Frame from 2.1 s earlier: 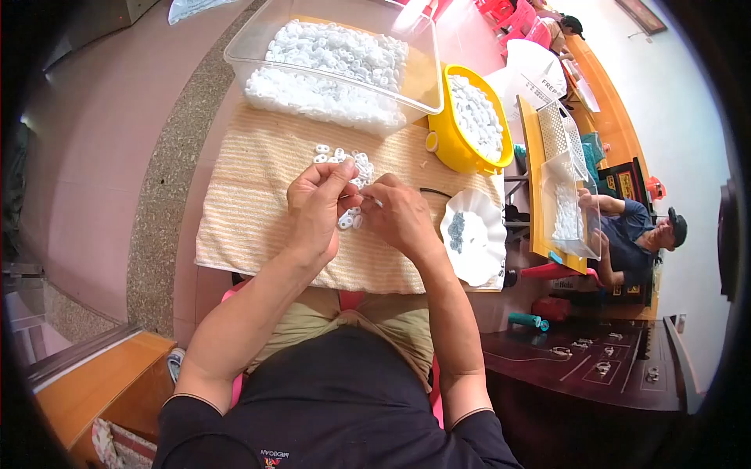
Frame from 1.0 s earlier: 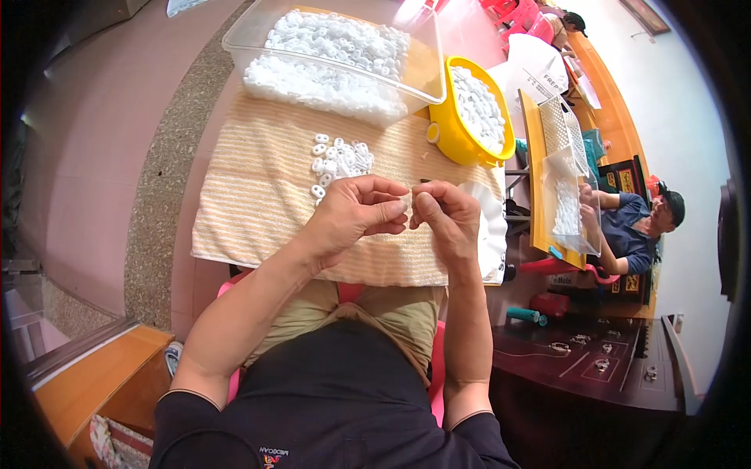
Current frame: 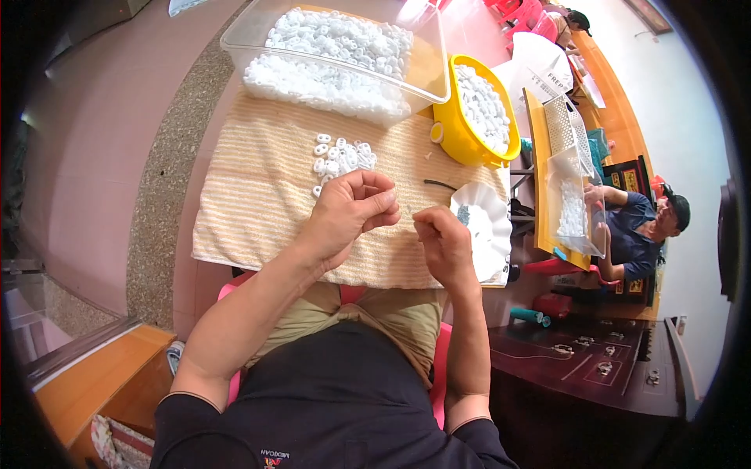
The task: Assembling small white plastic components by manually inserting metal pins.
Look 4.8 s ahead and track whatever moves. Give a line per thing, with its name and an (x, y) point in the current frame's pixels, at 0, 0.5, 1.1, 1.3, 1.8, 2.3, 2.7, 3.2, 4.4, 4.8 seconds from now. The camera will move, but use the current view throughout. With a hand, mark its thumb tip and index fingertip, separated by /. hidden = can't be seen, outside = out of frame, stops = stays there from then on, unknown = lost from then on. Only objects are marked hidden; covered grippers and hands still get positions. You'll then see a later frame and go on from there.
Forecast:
small translucent white plastic insert: (409, 210) (408, 213) (406, 222) stops
left hand: (391, 194)/(391, 189) (401, 214)/(404, 208) (402, 220)/(405, 213) (402, 221)/(405, 214) (405, 223)/(407, 219) (403, 226)/(406, 221) (405, 226)/(407, 221) stops
right hand: (421, 226)/(418, 219) (424, 216)/(419, 216) (413, 226)/(412, 222) (412, 229)/(410, 224) (413, 232)/(413, 224) (409, 233)/(412, 229) (412, 230)/(412, 230) (415, 230)/(412, 234) (415, 231)/(417, 223) (418, 233)/(420, 223)

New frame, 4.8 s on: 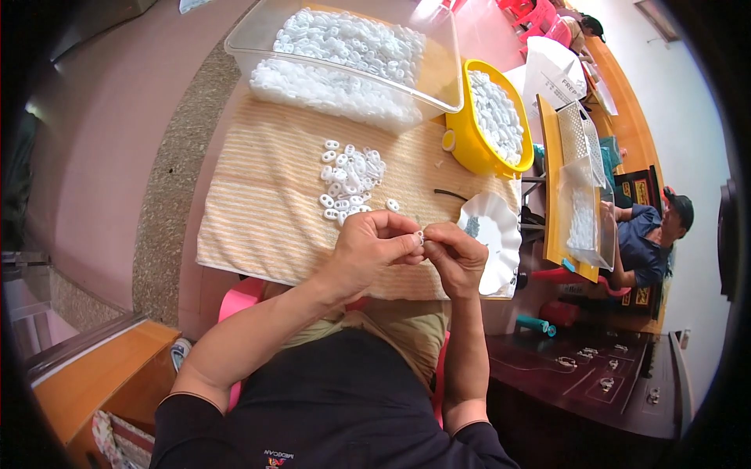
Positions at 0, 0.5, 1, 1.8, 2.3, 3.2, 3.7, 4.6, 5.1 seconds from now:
small translucent white plastic insert: (419, 237) (459, 288) (462, 296) (457, 286) (455, 289) (455, 288) (444, 266) (416, 238) (416, 240)
white oval two-hole plastic shell: (392, 204) (392, 204) (392, 204) (393, 210) (392, 218) (385, 221) (403, 227) (435, 239) (429, 242)
left hand: (417, 238)/(420, 232) (452, 289)/(459, 282) (458, 302)/(462, 293) (453, 290)/(458, 283) (453, 291)/(456, 285) (451, 294)/(454, 286) (440, 268)/(443, 262) (413, 239)/(416, 234) (416, 240)/(416, 235)
right hand: (426, 244)/(428, 235) (417, 234)/(418, 227) (405, 210)/(405, 201) (398, 215)/(401, 209) (404, 229)/(405, 215) (392, 226)/(399, 219) (389, 257)/(391, 218) (434, 247)/(435, 227) (428, 250)/(428, 231)

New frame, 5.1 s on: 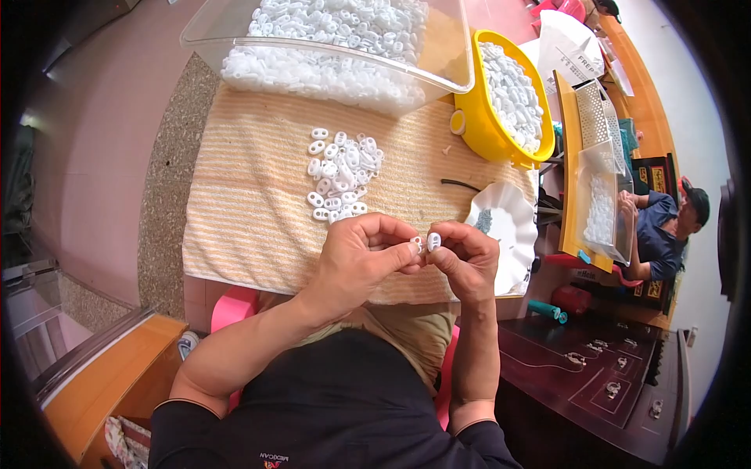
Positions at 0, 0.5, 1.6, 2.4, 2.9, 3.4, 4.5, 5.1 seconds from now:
small translucent white plastic insert: (417, 244) (417, 245) (417, 246) (419, 246) (424, 253) (423, 260) hidden hidden
white oval two-hole plastic shell: (434, 242) (435, 243) (426, 246) (426, 245) (432, 252) (432, 261) (466, 227) hidden
left hand: (416, 246)/(417, 238) (416, 247)/(418, 238) (417, 248)/(416, 240) (412, 246)/(413, 239) (419, 253)/(417, 250) (420, 262)/(414, 262) (431, 259)/(426, 260) (453, 301)/(444, 300)
right hand: (432, 250)/(433, 228) (432, 250)/(433, 229) (424, 255)/(424, 233) (424, 254)/(425, 233) (426, 262)/(428, 240) (423, 270)/(428, 248) (463, 228)/(464, 223) (465, 176)/(470, 163)

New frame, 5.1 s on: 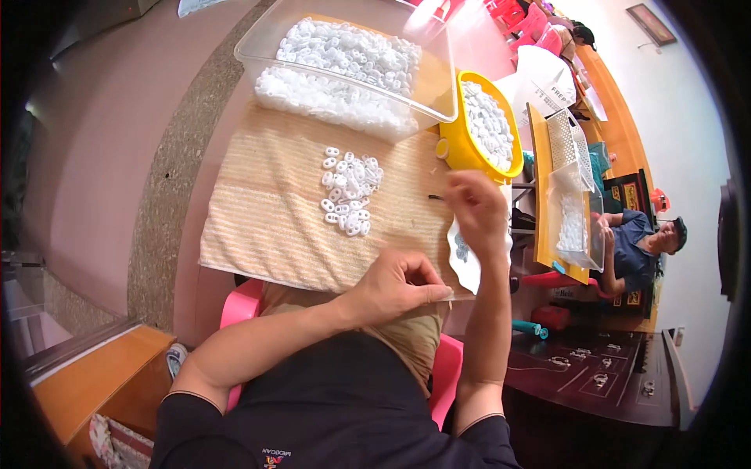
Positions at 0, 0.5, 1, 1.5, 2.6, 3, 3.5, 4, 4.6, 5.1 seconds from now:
small translucent white plastic insert: hidden hidden hidden hidden (413, 214) (408, 215) (404, 218) (411, 228) (413, 232) (417, 241)
left hand: (445, 288)/(437, 289) (451, 296)/(440, 295) (451, 295)/(440, 295) (449, 285)/(437, 287) (408, 216)/(409, 209) (402, 214)/(404, 209) (398, 218)/(397, 215) (405, 229)/(407, 223) (407, 233)/(412, 225) (411, 238)/(411, 235)
right hand: (449, 190)/(454, 179) (390, 215)/(381, 203) (380, 192)/(380, 184) (384, 198)/(383, 194) (421, 216)/(417, 206) (418, 224)/(418, 219) (418, 224)/(418, 220) (419, 224)/(420, 221) (420, 234)/(421, 232) (422, 241)/(422, 239)

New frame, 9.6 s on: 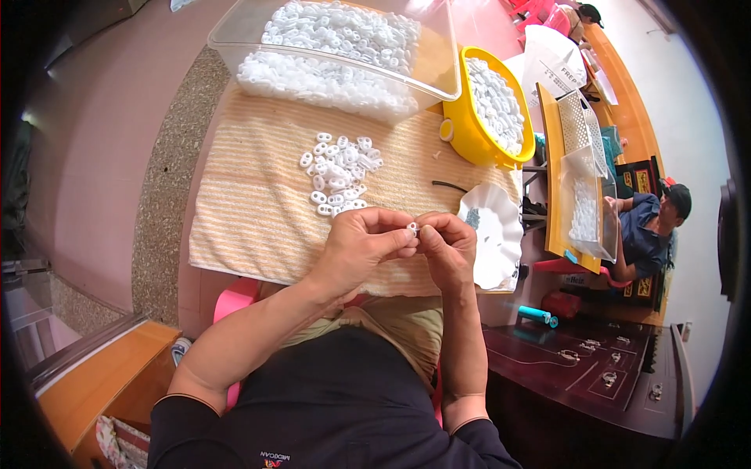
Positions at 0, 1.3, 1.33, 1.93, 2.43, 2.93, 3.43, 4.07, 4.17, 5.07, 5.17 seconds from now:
small translucent white plastic insert: (412, 229) (418, 231) (420, 230) (421, 231) (422, 232) (417, 228) (408, 221) (403, 213) stops
white oval two-hole plastic shell: hidden hidden hidden (373, 161) (403, 180) (412, 196) (414, 203) hidden hidden hidden hidden
right hand: (425, 227)/(420, 227) (396, 166)/(396, 156) (393, 161)/(393, 150) (375, 161)/(379, 155) (405, 181)/(404, 172) (414, 201)/(415, 188) (416, 209)/(414, 195) (408, 221)/(405, 206) (408, 222)/(405, 205) (415, 219)/(412, 209) (415, 219)/(410, 208)

